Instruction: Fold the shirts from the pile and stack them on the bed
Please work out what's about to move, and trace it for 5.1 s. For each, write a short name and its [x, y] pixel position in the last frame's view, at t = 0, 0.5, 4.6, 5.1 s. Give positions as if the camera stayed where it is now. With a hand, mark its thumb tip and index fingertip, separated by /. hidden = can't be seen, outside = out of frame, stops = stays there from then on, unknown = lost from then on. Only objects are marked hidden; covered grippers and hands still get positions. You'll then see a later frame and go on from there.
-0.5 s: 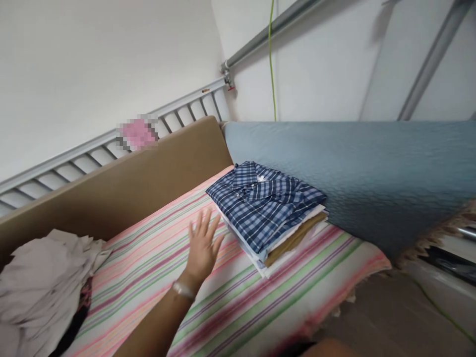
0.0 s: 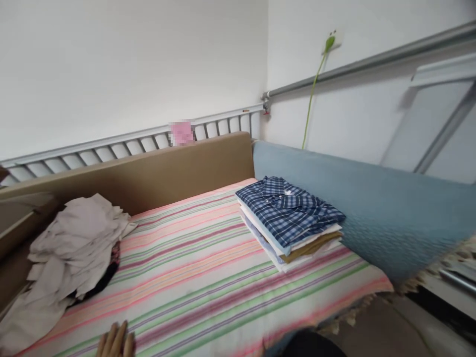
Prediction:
white collared shirt: [74, 248] [74, 248] hidden [170, 321]

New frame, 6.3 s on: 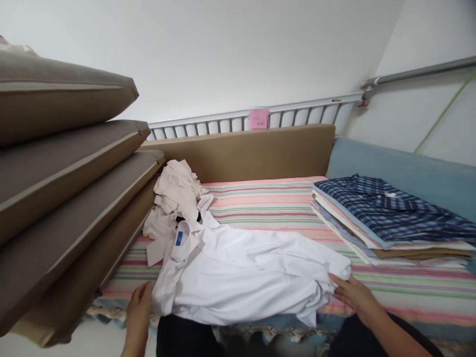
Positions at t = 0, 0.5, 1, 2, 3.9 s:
white collared shirt: [249, 273] [247, 273] [256, 276] [244, 280] [260, 216]
left hand: [156, 281]/[157, 281] [145, 291]/[147, 287] [179, 276]/[179, 273] unknown
right hand: [326, 273]/[332, 270] [327, 276]/[330, 271] [337, 261]/[341, 254] [205, 237]/[200, 232] [308, 133]/[310, 141]

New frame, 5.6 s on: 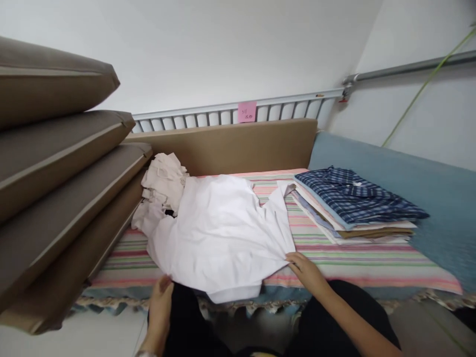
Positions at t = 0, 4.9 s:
white collared shirt: [219, 238] [222, 216]
right hand: [289, 263]/[284, 262] [248, 176]/[248, 181]

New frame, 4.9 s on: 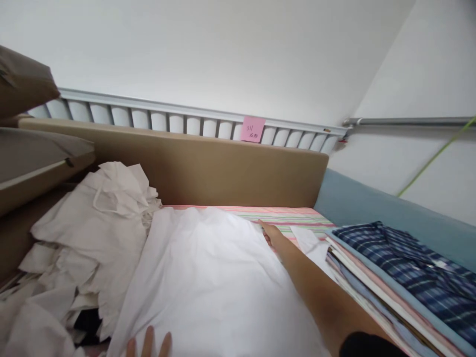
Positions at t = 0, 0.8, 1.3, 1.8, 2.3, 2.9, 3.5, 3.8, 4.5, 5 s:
white collared shirt: [212, 293] [214, 293] [214, 300] [220, 311] [218, 320] [215, 295] [216, 296] [216, 288] [223, 285] [232, 282]
heap of cream shirts: [97, 238] [97, 238] [97, 238] [97, 238] [97, 238] [107, 228] [97, 215] [106, 214] stops
right hand: [257, 219]/[256, 225] [255, 230]/[245, 224] [251, 270]/[245, 256] [264, 266]/[259, 253] [269, 286]/[264, 269] [266, 287]/[263, 270] [267, 287]/[264, 269] [267, 287]/[264, 269] [271, 284]/[265, 267] [275, 284]/[268, 268]

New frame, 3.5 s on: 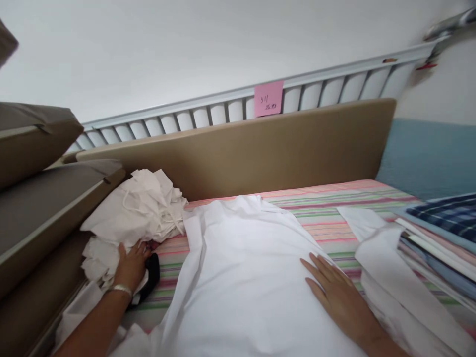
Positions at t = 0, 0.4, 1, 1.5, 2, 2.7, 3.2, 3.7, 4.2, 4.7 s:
white collared shirt: [249, 288] [247, 281] [253, 279] [264, 276] [272, 251] [259, 256] [256, 257] [266, 255] [272, 252] [266, 254]
heap of cream shirts: [134, 220] [261, 189] stops
left hand: [139, 260]/[151, 252] [194, 226]/[191, 232] [225, 230]/[223, 218] [246, 226]/[241, 215] unknown
right hand: [308, 282]/[302, 262] [308, 282]/[302, 261] [312, 279]/[303, 259] [318, 279]/[307, 261] [317, 280]/[308, 262] [314, 280]/[305, 263] [316, 280]/[306, 263] [319, 280]/[307, 263] stops

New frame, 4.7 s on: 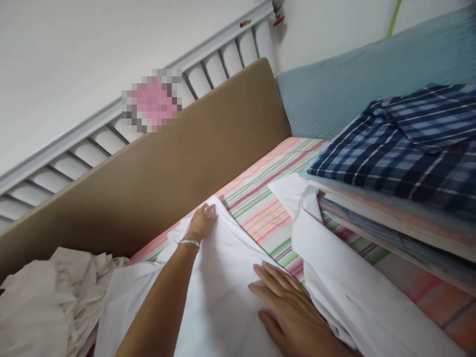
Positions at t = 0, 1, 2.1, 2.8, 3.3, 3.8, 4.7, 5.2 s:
white collared shirt: [208, 302] [209, 303] [198, 318] [206, 320] [210, 325] [192, 340] outside outside
left hand: [214, 215]/[214, 206] [181, 237]/[180, 229] [118, 276]/[113, 279] [169, 280]/[164, 270] [190, 268]/[181, 255] [179, 270]/[172, 256] [173, 295]/[172, 275] outside
right hand: [268, 308]/[251, 289] [266, 308]/[252, 288] [262, 314]/[251, 290] [263, 313]/[251, 290] [263, 310]/[251, 289] [198, 297]/[198, 276] [185, 278]/[185, 262] outside/[219, 342]

